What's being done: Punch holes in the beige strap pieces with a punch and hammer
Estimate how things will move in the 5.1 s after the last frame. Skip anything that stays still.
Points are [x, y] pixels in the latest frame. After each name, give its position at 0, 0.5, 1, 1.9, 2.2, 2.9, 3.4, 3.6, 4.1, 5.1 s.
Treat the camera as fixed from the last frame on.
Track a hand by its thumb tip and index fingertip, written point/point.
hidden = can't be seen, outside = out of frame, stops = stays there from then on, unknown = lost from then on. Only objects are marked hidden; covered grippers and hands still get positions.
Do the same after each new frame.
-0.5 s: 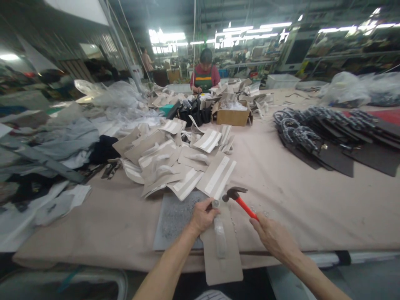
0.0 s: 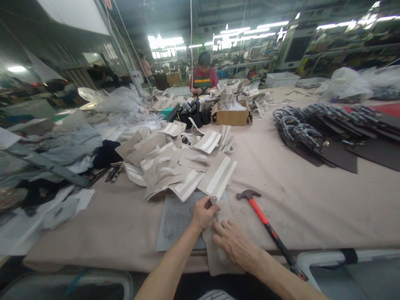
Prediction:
claw hammer with red and black handle: [267, 224] [267, 224] [267, 224] [264, 222] [265, 222] [259, 207] [257, 220] [264, 223] [263, 228] [263, 228]
metal hole punch: [211, 202] [203, 195] [217, 195] [214, 199] [214, 200] [216, 205] [216, 204] [216, 205] [214, 201] [198, 203]
left hand: [219, 204]/[217, 200] [213, 198]/[209, 194] [224, 198]/[222, 195] [220, 204]/[219, 200] [221, 205]/[219, 200] [222, 208]/[221, 207] [221, 209]/[221, 207] [222, 209]/[221, 208] [220, 206]/[220, 204] unknown
right hand: [222, 241]/[215, 239] [222, 227]/[223, 222] [220, 226]/[223, 216] [260, 221]/[264, 218] [261, 220]/[261, 221] [255, 206]/[261, 216] [251, 221]/[254, 229] [259, 218]/[259, 224] [228, 240]/[215, 227] unknown

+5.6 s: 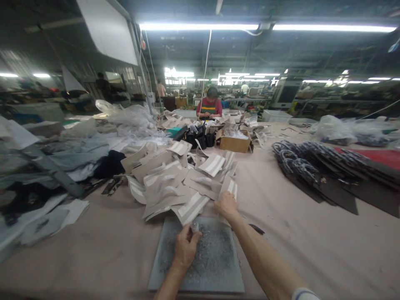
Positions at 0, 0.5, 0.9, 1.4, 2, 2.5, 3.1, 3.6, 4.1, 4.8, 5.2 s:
claw hammer with red and black handle: [262, 242] [262, 242] [262, 242] [262, 242] [262, 242] [268, 272] [255, 243] [257, 246] [270, 259] stops
metal hole punch: [192, 231] [188, 230] [195, 222] [209, 222] [211, 224] [214, 227] [214, 230] [214, 227] [215, 228] [211, 220] [211, 223]
beige panel with strap: [229, 192] [228, 224] [224, 270] [220, 265] [222, 265] [224, 272] [224, 272] [224, 272] [225, 272] [231, 271] [226, 268]
left hand: [199, 232]/[198, 226] [197, 231]/[194, 227] [204, 223]/[202, 220] [218, 226]/[216, 222] [218, 230]/[218, 225] [219, 233]/[219, 231] [220, 233]/[220, 232] [220, 235]/[221, 232] [221, 234]/[220, 232] [222, 224]/[218, 219] [221, 227]/[219, 224]
right hand: [213, 198]/[222, 195] [238, 221]/[235, 226] [237, 262]/[239, 250] [216, 264]/[215, 257] [216, 264]/[215, 252] [265, 272]/[267, 278] [249, 240]/[254, 250] [252, 249]/[255, 256] [232, 271]/[219, 266] [227, 250]/[227, 249] [219, 251]/[219, 249]

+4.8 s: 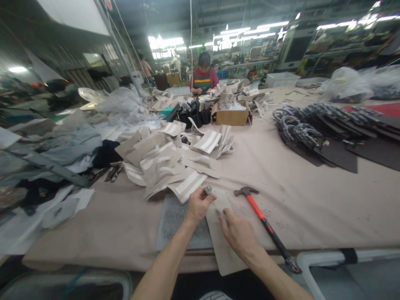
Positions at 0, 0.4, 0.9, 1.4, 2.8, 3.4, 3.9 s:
claw hammer with red and black handle: [263, 219] [263, 219] [262, 218] [259, 223] [253, 201] [256, 214] [258, 214]
metal hole punch: [206, 193] [207, 195] [210, 195] [210, 196] stops
left hand: [216, 195]/[213, 191] [217, 197]/[215, 195] [216, 199]/[216, 197] [217, 200]/[216, 198] [218, 203]/[217, 202] [218, 204]/[218, 203] [217, 201]/[216, 200]
right hand: [223, 216]/[223, 215] [215, 217]/[216, 215] [258, 218]/[263, 216] [250, 220]/[253, 222] [250, 204]/[258, 211] [252, 215]/[254, 220] [222, 231]/[210, 228]

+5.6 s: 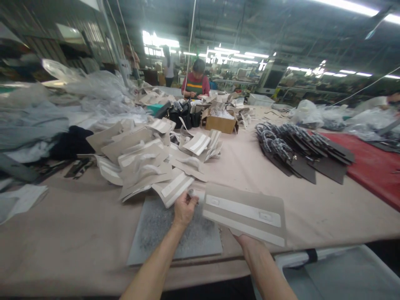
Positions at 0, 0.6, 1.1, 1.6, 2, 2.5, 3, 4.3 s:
metal hole punch: [189, 196] [190, 195] [192, 194] [191, 192] [182, 195] [195, 195] [198, 197] [201, 201]
beige panel with strap: [189, 165] [189, 165] [187, 163] [200, 176] [216, 224] [209, 236] stops
left hand: [197, 196]/[196, 195] [191, 195]/[195, 198] [200, 194]/[199, 194] [200, 194]/[198, 195] [188, 193]/[186, 194] [205, 197]/[202, 197] [205, 200]/[204, 199] [206, 204]/[205, 203]

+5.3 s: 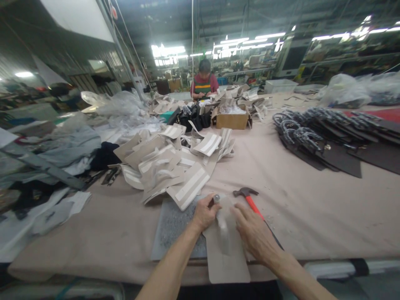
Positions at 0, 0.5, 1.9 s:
metal hole punch: [214, 201] [196, 186] [213, 201]
left hand: [219, 206]/[220, 198] [206, 187]/[204, 187] [220, 206]/[220, 203]
right hand: [243, 226]/[231, 212] [228, 229]/[225, 228] [262, 227]/[262, 227]

